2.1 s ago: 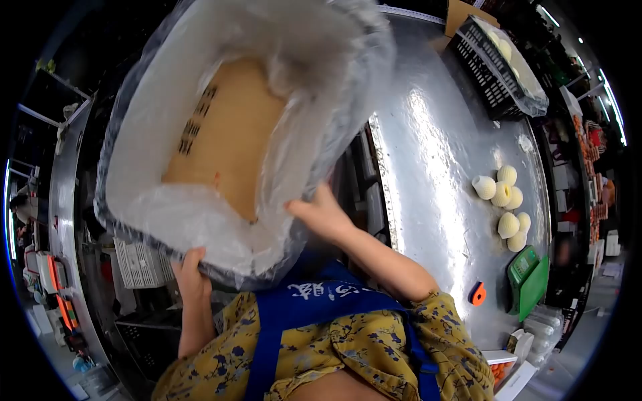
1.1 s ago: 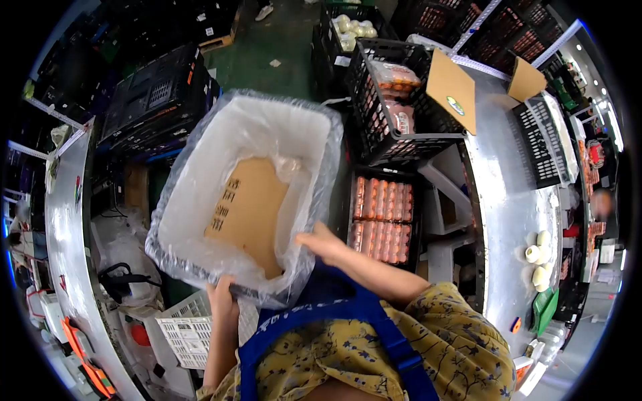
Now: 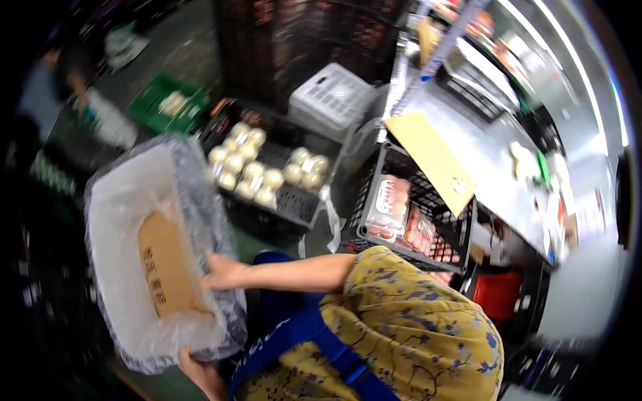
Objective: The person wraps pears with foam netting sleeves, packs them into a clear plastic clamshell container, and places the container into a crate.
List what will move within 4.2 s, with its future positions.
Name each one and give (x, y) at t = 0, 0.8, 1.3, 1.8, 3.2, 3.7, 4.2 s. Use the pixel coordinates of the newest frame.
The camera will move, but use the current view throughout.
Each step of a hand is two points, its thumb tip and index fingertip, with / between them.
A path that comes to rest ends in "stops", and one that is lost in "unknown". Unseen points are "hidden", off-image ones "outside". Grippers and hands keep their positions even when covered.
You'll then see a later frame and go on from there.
empty plastic-lined crate with cardboard base: (166, 256) (154, 104) (178, 67) (202, 55) (202, 55) hidden hidden
left hand: (185, 343)/(185, 331) (120, 92)/(127, 92) (157, 43)/(162, 45) (200, 57)/(200, 64) (371, 264)/(378, 254) (472, 309)/(473, 307) (525, 294)/(531, 291)
right hand: (202, 279)/(206, 246) (208, 126)/(215, 122) (200, 171)/(208, 174) (194, 163)/(203, 167) (369, 349)/(371, 347) (463, 346)/(465, 340) (466, 371)/(464, 369)

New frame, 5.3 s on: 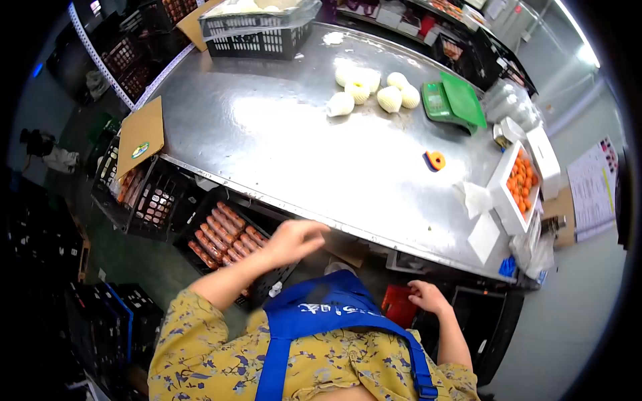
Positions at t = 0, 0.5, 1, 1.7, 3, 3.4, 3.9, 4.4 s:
plastic-lined black crate of pears: (259, 27) (259, 27) (262, 31) (237, 87) (239, 102) stops
yellow pear: hidden hidden hidden (245, 31) (250, 47) (260, 24) (381, 134) (380, 136)
white foam net sleeve: hidden hidden hidden (244, 32) (250, 47) (260, 24) (379, 136) (378, 131)
left hand: (319, 240)/(324, 228) (318, 49)/(314, 43) (291, 14)/(286, 15) (218, 72)/(207, 77) (245, 60)/(243, 42) (252, 36)/(245, 18) (369, 156)/(368, 124) (374, 148)/(358, 142)
right hand: (410, 297)/(410, 283) (400, 193)/(397, 181) (391, 192)/(391, 185) (385, 187)/(382, 177) (371, 179)/(366, 166) (367, 166)/(360, 157) (385, 138)/(371, 138) (385, 144)/(383, 139)

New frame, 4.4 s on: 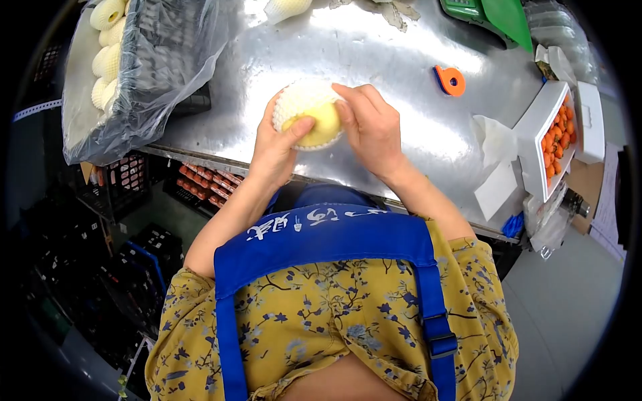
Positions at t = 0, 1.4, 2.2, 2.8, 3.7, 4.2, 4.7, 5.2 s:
yellow pear: (309, 116) (345, 107) (313, 101) (345, 96) (320, 114) (320, 123) (331, 112) (323, 115)
white foam net sleeve: (306, 103) (297, 107) (317, 141) (303, 117) (295, 89) (321, 88) (317, 149) (294, 89)
left hand: (313, 119)/(295, 89) (296, 121)/(314, 92) (272, 85)/(317, 82) (313, 132)/(320, 101) (292, 123)/(322, 88) (289, 113)/(326, 95) (291, 95)/(328, 94) (295, 124)/(321, 88)
right hand: (337, 104)/(338, 89) (348, 138)/(347, 78) (322, 137)/(340, 99) (354, 122)/(368, 82) (330, 137)/(339, 88) (349, 104)/(338, 94) (340, 143)/(334, 86) (332, 150)/(343, 108)

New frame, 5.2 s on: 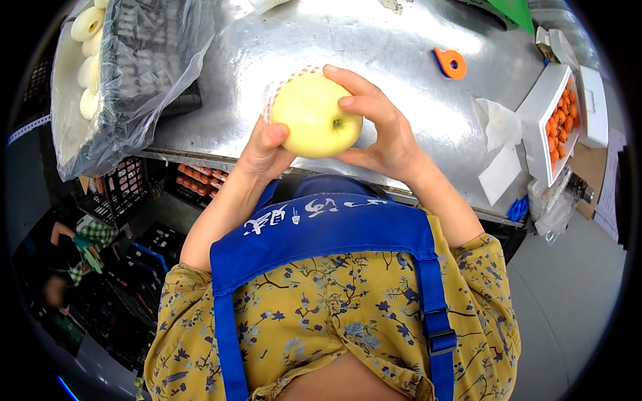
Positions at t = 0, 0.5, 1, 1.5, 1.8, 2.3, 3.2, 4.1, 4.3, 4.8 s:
yellow pear: (316, 115) (334, 109) (307, 106) (314, 105) (320, 105) (306, 87) (242, 68) (253, 73) stops
white foam net sleeve: (281, 88) (287, 104) (317, 142) (325, 142) (336, 132) (305, 77) (242, 62) (251, 70) stops
small yellow pear: outside outside outside outside outside outside outside (299, 41) (299, 57) (338, 55)
white foam net sleeve: (267, 4) (267, 4) (267, 4) (267, 4) (267, 4) (267, 4) outside (303, 26) (342, 54) (305, 83)
left hand: (285, 125)/(313, 80) (282, 90)/(313, 81) (276, 100)/(312, 83) (270, 78)/(317, 80) (292, 81)/(316, 79) (310, 90)/(282, 67) outside (318, 43)/(292, 18) (283, 56)/(298, 37) (296, 39)/(330, 45)
right hand: (329, 147)/(338, 104) (361, 100)/(333, 88) (366, 76)/(342, 86) (342, 81)/(320, 94) (347, 77)/(349, 76) (314, 107)/(331, 58) (248, 92)/(247, 50) (328, 39)/(329, 21) (364, 35)/(343, 34) (329, 87)/(362, 22)

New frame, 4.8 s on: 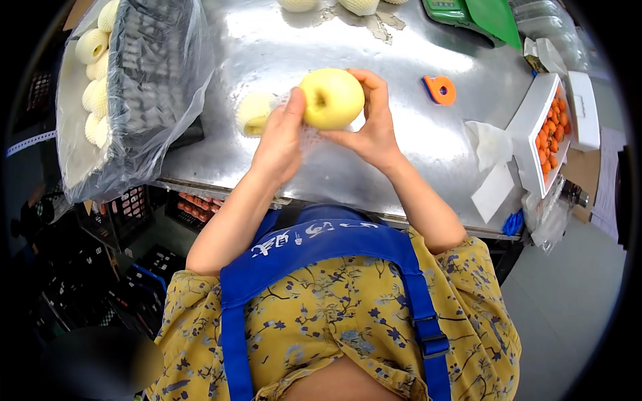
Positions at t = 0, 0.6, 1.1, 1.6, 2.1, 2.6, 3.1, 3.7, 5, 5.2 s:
small yellow pear: (331, 98) (310, 97) (338, 86) (340, 91) (328, 97) (324, 101) (318, 103) (317, 106) (347, 106) (401, 104)
white foam net sleeve: (301, 128) (327, 127) (288, 85) (291, 82) (288, 83) (289, 85) (287, 85) (285, 90) (351, 103) (403, 103)
orange and blue tape dispenser: (440, 89) (440, 89) (440, 89) (440, 89) (440, 89) (440, 89) (440, 89) (440, 89) (442, 88) (489, 112)
left hand: (292, 87)/(323, 88) (277, 81)/(316, 76) (298, 87)/(317, 73) (308, 92)/(322, 79) (306, 98)/(318, 86) (329, 119)/(326, 95) (336, 122)/(324, 93) (334, 124)/(324, 102) (364, 119)/(356, 81) (403, 117)/(407, 84)
right hand: (323, 129)/(352, 66) (317, 131)/(340, 82) (350, 107)/(352, 76) (379, 82)/(331, 79) (354, 88)/(339, 88) (340, 91)/(337, 92) (322, 103)/(331, 92) (329, 99)/(331, 96) (438, 93)/(452, 79) (475, 100)/(490, 90)

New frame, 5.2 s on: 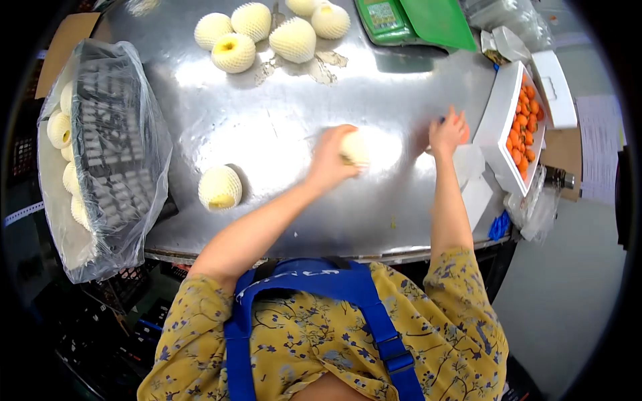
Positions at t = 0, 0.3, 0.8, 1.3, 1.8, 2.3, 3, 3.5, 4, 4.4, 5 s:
small yellow pear: (353, 149) (394, 138) (402, 130) stops
white foam net sleeve: (355, 148) (394, 138) (401, 127) stops
large yellow pear: (293, 40) (293, 40) (289, 42) (271, 145) (272, 185) (288, 179) (266, 188) (267, 191) (267, 191) (281, 184) (286, 185)
white foam net sleeve: (293, 40) (293, 40) (287, 42) (268, 129) (310, 178) (244, 187) (282, 223) (282, 222) (280, 222) (264, 216) (250, 169)
orange and blue tape dispenser: (451, 128) (464, 130) stops
left hand: (354, 168)/(353, 132) (400, 141)/(413, 121) (297, 131)/(299, 123) (260, 151)/(254, 128) (234, 197)/(261, 165) (232, 183)/(258, 166) (218, 173)/(270, 161) (218, 177)/(267, 159) (219, 188)/(265, 161) (233, 176)/(275, 160) (291, 214)/(269, 157)
right hand: (433, 120)/(448, 106) (378, 78)/(394, 50) (283, 58)/(289, 25) (282, 148)/(292, 119) (283, 164)/(278, 164) (285, 223)/(296, 144) (277, 221)/(285, 170) (274, 226)/(291, 187) (284, 223)/(279, 201) (285, 219)/(293, 161) (305, 161)/(283, 175)

